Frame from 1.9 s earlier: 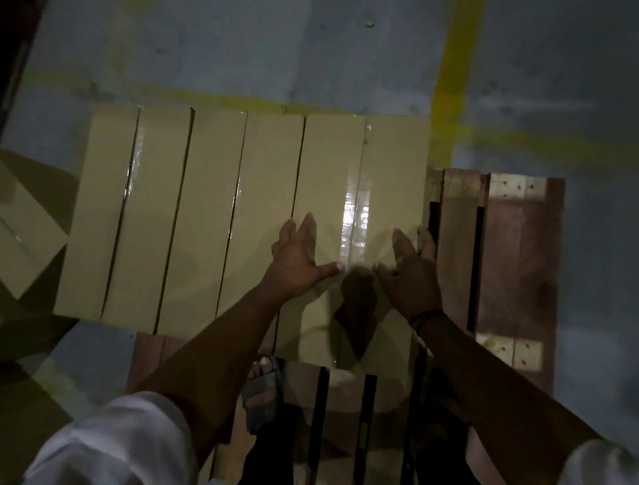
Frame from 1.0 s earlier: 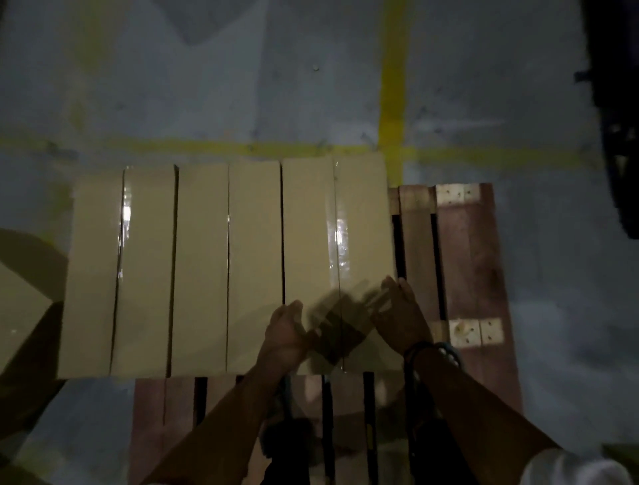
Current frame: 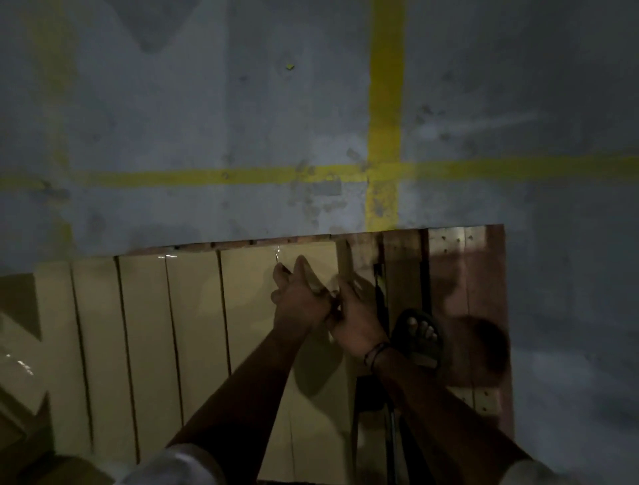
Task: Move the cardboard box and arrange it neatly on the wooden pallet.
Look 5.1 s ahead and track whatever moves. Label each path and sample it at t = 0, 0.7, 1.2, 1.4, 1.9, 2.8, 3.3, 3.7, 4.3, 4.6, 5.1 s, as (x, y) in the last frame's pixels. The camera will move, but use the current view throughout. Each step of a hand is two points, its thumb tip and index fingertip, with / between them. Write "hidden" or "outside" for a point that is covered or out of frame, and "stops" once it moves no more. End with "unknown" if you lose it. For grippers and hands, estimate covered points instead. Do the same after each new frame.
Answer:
taped brown cardboard box: (288, 365) (275, 364) (261, 382) (253, 407) (246, 421) (259, 402) (261, 402) (259, 405) (255, 410) (250, 410) (234, 425)
taped brown cardboard box: (177, 365) (177, 365) (177, 365) (177, 365) (177, 365) (183, 363) (189, 357) (191, 354) (194, 348) (191, 342) (188, 348)
taped brown cardboard box: (84, 360) (84, 360) (84, 360) (84, 360) (84, 360) (90, 357) (95, 349) (97, 347) (99, 341) (98, 339) (95, 345)
left hand: (335, 292)/(299, 256) (262, 325)/(221, 309) (253, 386)/(230, 360) (244, 448)/(234, 410) outside (138, 471)/(136, 453) (138, 469)/(138, 450) (140, 468)/(138, 452) (141, 464)/(140, 447) (138, 470)/(136, 451) (125, 484)/(125, 457)
right hand: (326, 313)/(334, 279) (318, 335)/(336, 290) (305, 394)/(326, 353) (283, 440)/(306, 397) outside outside/(227, 461) outside/(228, 459) outside/(227, 459) outside/(228, 459) (245, 484)/(227, 453) outside/(213, 472)

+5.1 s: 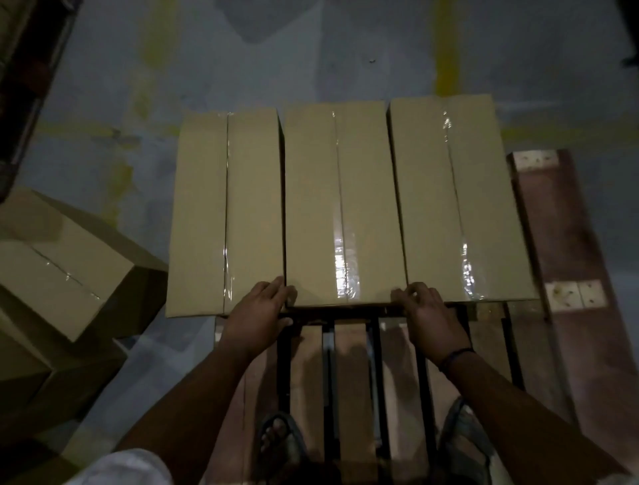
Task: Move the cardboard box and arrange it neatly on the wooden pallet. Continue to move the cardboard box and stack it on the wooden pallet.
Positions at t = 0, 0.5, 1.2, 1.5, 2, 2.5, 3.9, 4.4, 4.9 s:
taped brown cardboard box: (456, 196) (468, 181) (463, 184) (452, 188) (447, 194) (446, 198) (446, 198) (446, 198) hidden
taped brown cardboard box: (341, 202) (333, 215) (333, 215) (333, 215) (333, 215) (333, 215) (333, 215) (333, 215) hidden
left hand: (291, 319)/(294, 284) (335, 204)/(324, 193) (440, 168)/(393, 149) (434, 179)/(387, 168) (369, 204)/(322, 207) (435, 191)/(389, 186) unknown
right hand: (420, 325)/(397, 296) (470, 207)/(468, 193) (486, 176)/(494, 174) (470, 181)/(480, 187) (453, 182)/(480, 181) (475, 175)/(492, 168) unknown

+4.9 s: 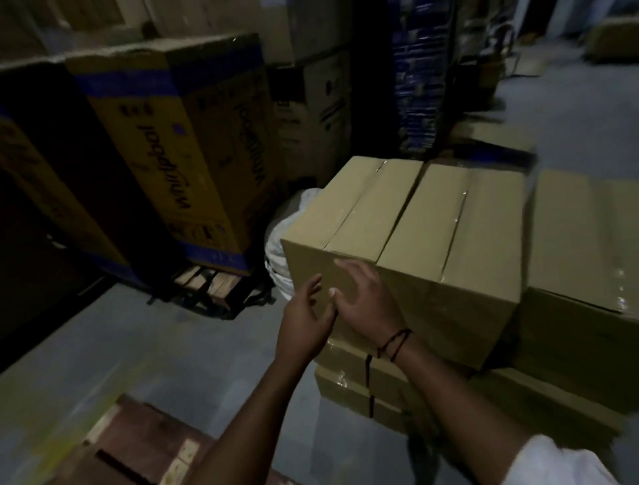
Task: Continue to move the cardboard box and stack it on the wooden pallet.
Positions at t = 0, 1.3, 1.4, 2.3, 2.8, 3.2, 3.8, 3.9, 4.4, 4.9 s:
taped brown cardboard box: (591, 270) (630, 263) (626, 263) (613, 252) outside outside outside outside outside outside
left hand: (336, 293)/(320, 273) (600, 262)/(580, 234) (598, 262)/(576, 234) (613, 232)/(576, 209) outside/(606, 218) outside outside outside outside outside
right hand: (333, 288)/(335, 261) outside outside (627, 234)/outside outside outside outside outside outside outside/(305, 452)

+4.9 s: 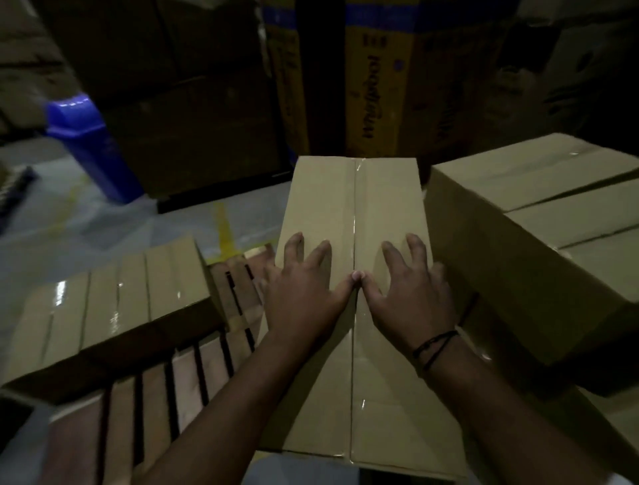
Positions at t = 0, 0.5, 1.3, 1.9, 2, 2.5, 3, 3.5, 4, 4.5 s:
taped brown cardboard box: (356, 295) (320, 254) (245, 224) (247, 209) (250, 205) (247, 199) (231, 233) (224, 243) (225, 251) (224, 251)
left hand: (357, 270)/(324, 239) (317, 237)/(285, 225) (239, 214)/(219, 208) (243, 199)/(225, 197) (246, 195)/(229, 195) (243, 198)/(230, 196) (225, 233)/(219, 229) (217, 248)/(213, 242) (227, 266)/(214, 257) (227, 269)/(209, 260)
right hand: (363, 271)/(387, 238) (322, 236)/(331, 214) (245, 213)/(257, 199) (247, 199)/(257, 190) (249, 195)/(258, 189) (249, 196)/(254, 191) (236, 230)/(241, 224) (232, 241)/(239, 230) (242, 252)/(249, 246) (245, 254)/(248, 249)

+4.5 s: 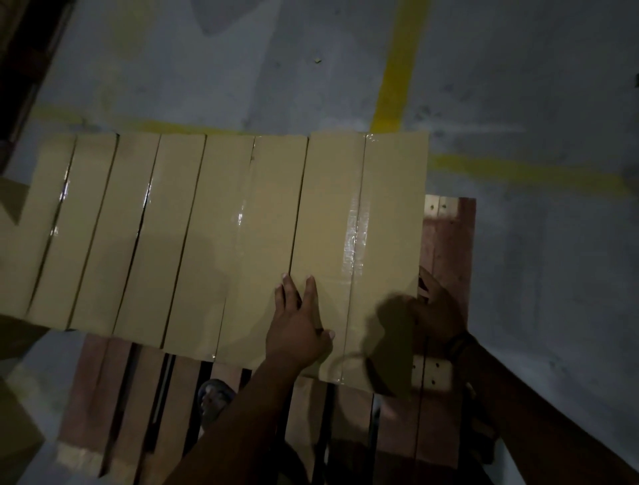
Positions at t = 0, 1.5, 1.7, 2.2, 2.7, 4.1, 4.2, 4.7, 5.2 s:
left hand: (334, 330)/(307, 273) (338, 325)/(306, 282) (335, 329)/(303, 284) (326, 336)/(299, 296) (332, 384)/(306, 302) (425, 470)/(369, 369) outside/(427, 430) unknown
right hand: (400, 298)/(415, 268) (414, 308)/(425, 274) (417, 316)/(424, 284) (410, 320)/(419, 292) (405, 324)/(415, 291) (435, 417)/(451, 340) outside/(488, 386) unknown

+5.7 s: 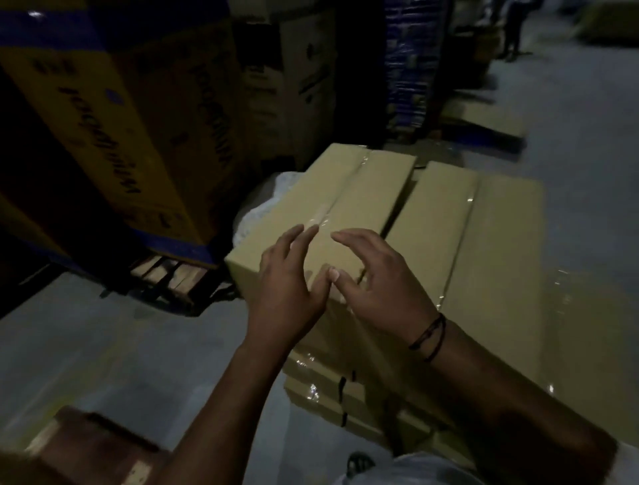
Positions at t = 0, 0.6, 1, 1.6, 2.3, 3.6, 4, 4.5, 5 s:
taped brown cardboard box: (459, 255) (415, 279) (411, 280) (438, 286) (407, 252) (208, 297) (138, 325) (84, 360) (86, 427)
left hand: (330, 268)/(315, 225) (447, 253)/(428, 220) (461, 246)/(446, 215) (501, 259)/(484, 209) (440, 284)/(394, 172) outside outside outside outside
right hand: (333, 269)/(332, 234) (469, 261)/(498, 244) (476, 250)/(499, 234) (507, 260)/(550, 238) (446, 291)/(532, 200) outside outside outside outside

